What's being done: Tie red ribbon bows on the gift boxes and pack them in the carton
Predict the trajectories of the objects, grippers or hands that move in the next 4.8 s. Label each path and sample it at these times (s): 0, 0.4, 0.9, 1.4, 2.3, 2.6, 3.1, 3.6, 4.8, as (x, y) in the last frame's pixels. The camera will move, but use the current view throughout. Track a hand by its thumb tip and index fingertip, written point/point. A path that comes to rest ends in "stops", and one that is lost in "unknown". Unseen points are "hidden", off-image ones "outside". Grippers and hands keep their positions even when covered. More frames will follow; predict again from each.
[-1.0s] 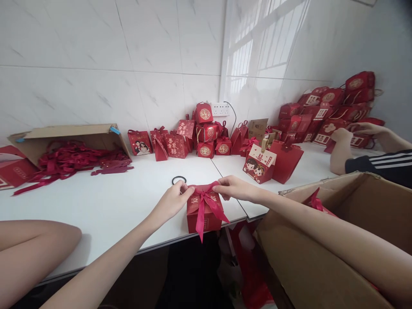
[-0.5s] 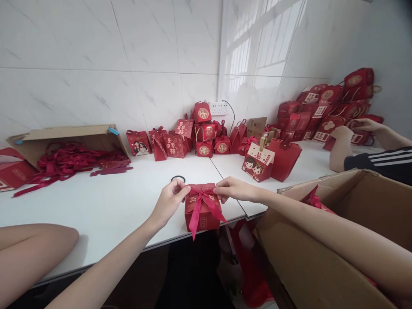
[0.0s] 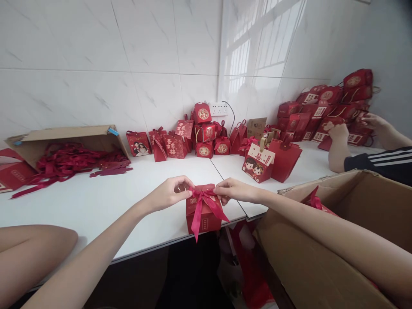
left hand: (193, 192)/(193, 193) (196, 193)/(189, 197) (200, 191)/(186, 196) (199, 191)/(186, 198) (198, 184)/(189, 193) (199, 182)/(193, 189) (189, 185)/(185, 185) (191, 188)/(184, 201) (193, 192)/(188, 201)
right hand: (211, 191)/(219, 201) (210, 191)/(220, 201) (209, 192)/(220, 200) (211, 192)/(220, 201) (210, 191)/(220, 201) (211, 190)/(220, 201) (211, 192)/(220, 202) (210, 195)/(221, 201) (215, 220)/(206, 181)

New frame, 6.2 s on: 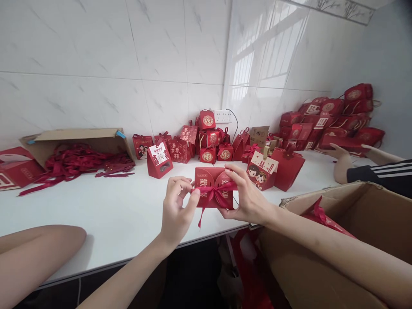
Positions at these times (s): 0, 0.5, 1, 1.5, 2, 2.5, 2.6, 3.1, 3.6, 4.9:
red gift box with pinkish-red ribbon bow: (214, 188) (212, 208) (210, 206) (215, 212) (219, 210) (223, 215) (224, 215) (222, 214) (224, 210) (226, 208)
left hand: (196, 190)/(193, 196) (200, 193)/(199, 191) (215, 196)/(215, 196) (219, 203)/(218, 202) (221, 202)/(220, 203) (221, 201)/(221, 201) (223, 201)/(222, 202) (223, 196)/(220, 198) (226, 193)/(222, 195) (218, 188)/(208, 201)
right hand: (221, 204)/(224, 171) (221, 215)/(216, 178) (208, 220)/(197, 213) (208, 223)/(213, 227) (210, 231)/(220, 235) (228, 190)/(239, 200) (229, 190)/(243, 202) (229, 205)/(238, 201) (231, 181)/(240, 195) (232, 191)/(240, 196)

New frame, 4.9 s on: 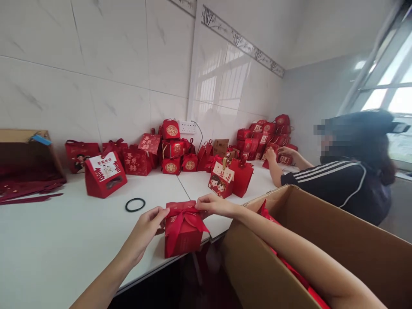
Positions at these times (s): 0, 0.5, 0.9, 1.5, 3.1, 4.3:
red gift box with pinkish-red ribbon bow: (183, 229) (181, 232) (184, 231) (180, 211) (344, 224) (293, 269)
left hand: (174, 207)/(164, 223) (170, 211)/(162, 225) (171, 210)/(168, 220) (162, 223)/(160, 220) (270, 276)/(272, 246) (274, 274)/(271, 245)
right hand: (190, 208)/(200, 212) (197, 218)/(202, 223) (189, 241)/(187, 197) (187, 226)/(182, 188) (403, 231)/(364, 223) (291, 291)/(297, 250)

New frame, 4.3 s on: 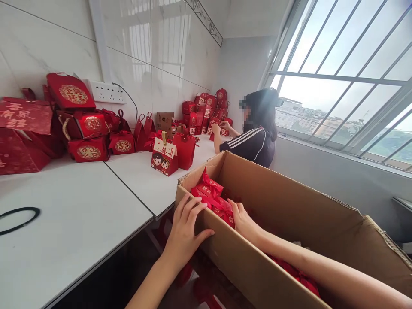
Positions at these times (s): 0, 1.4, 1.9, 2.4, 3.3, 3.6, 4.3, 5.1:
house-shaped gift box with cartoon couple: (164, 156) (164, 156) (160, 160) (128, 156) (123, 156) stops
red gift box with gold emblem and bright red bow: hidden hidden (147, 143) (147, 143) (157, 153) (147, 152) (116, 197) (126, 191)
left hand: (208, 226)/(206, 206) (165, 220)/(175, 199) (109, 201)/(120, 201) (112, 204)/(124, 203) (114, 206)/(125, 205) (114, 202)/(123, 197) (102, 192)/(110, 176) (121, 201)/(112, 177)
right hand: (222, 230)/(227, 200) (223, 180)/(224, 179) (162, 147)/(169, 147) (133, 145)/(137, 147) (149, 148)/(162, 141) (142, 154)/(152, 134) (128, 218)/(113, 181) (135, 186)/(136, 174)

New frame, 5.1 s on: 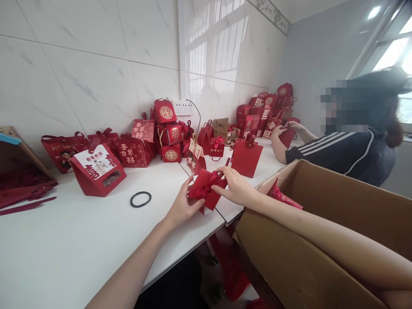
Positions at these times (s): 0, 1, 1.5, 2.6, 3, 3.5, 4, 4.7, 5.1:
red gift box with gold emblem and bright red bow: (207, 189) (209, 187) (205, 185) (208, 180) (204, 186) (204, 185) (213, 168) (315, 187) (382, 199)
left hand: (203, 196)/(193, 175) (201, 190)/(199, 181) (196, 184)/(188, 188) (200, 198)/(196, 207) (185, 184)/(181, 190) (204, 202)/(207, 203) (178, 180)/(178, 186) (190, 189)/(187, 195) (191, 189)/(188, 192)
right hand: (214, 185)/(214, 175) (216, 208)/(205, 173) (213, 209)/(206, 172) (218, 194)/(211, 166) (216, 196)/(206, 168) (215, 199)/(204, 170) (223, 185)/(220, 153) (358, 188)/(302, 191) outside/(360, 202)

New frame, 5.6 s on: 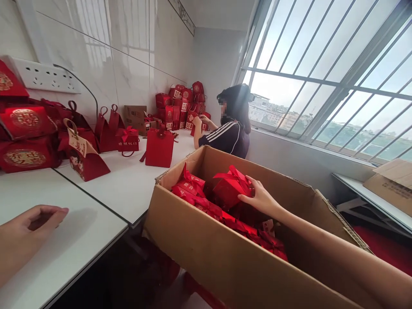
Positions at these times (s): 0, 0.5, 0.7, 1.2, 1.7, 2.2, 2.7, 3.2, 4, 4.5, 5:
red gift box with gold emblem and bright red bow: (232, 188) (214, 202) (210, 201) hidden hidden hidden hidden hidden hidden hidden hidden
tall red gift box with window and dark ribbon: (159, 149) (159, 149) (159, 149) (159, 149) (149, 155) (66, 246) (71, 217) (62, 223) stops
right hand: (238, 193)/(244, 175) (212, 206)/(215, 188) (214, 198)/(213, 189) (162, 148)/(163, 146) (156, 142)/(153, 143) (46, 203)/(37, 203) (76, 185)/(71, 181) (77, 189)/(74, 188) (75, 186)/(79, 188) stops

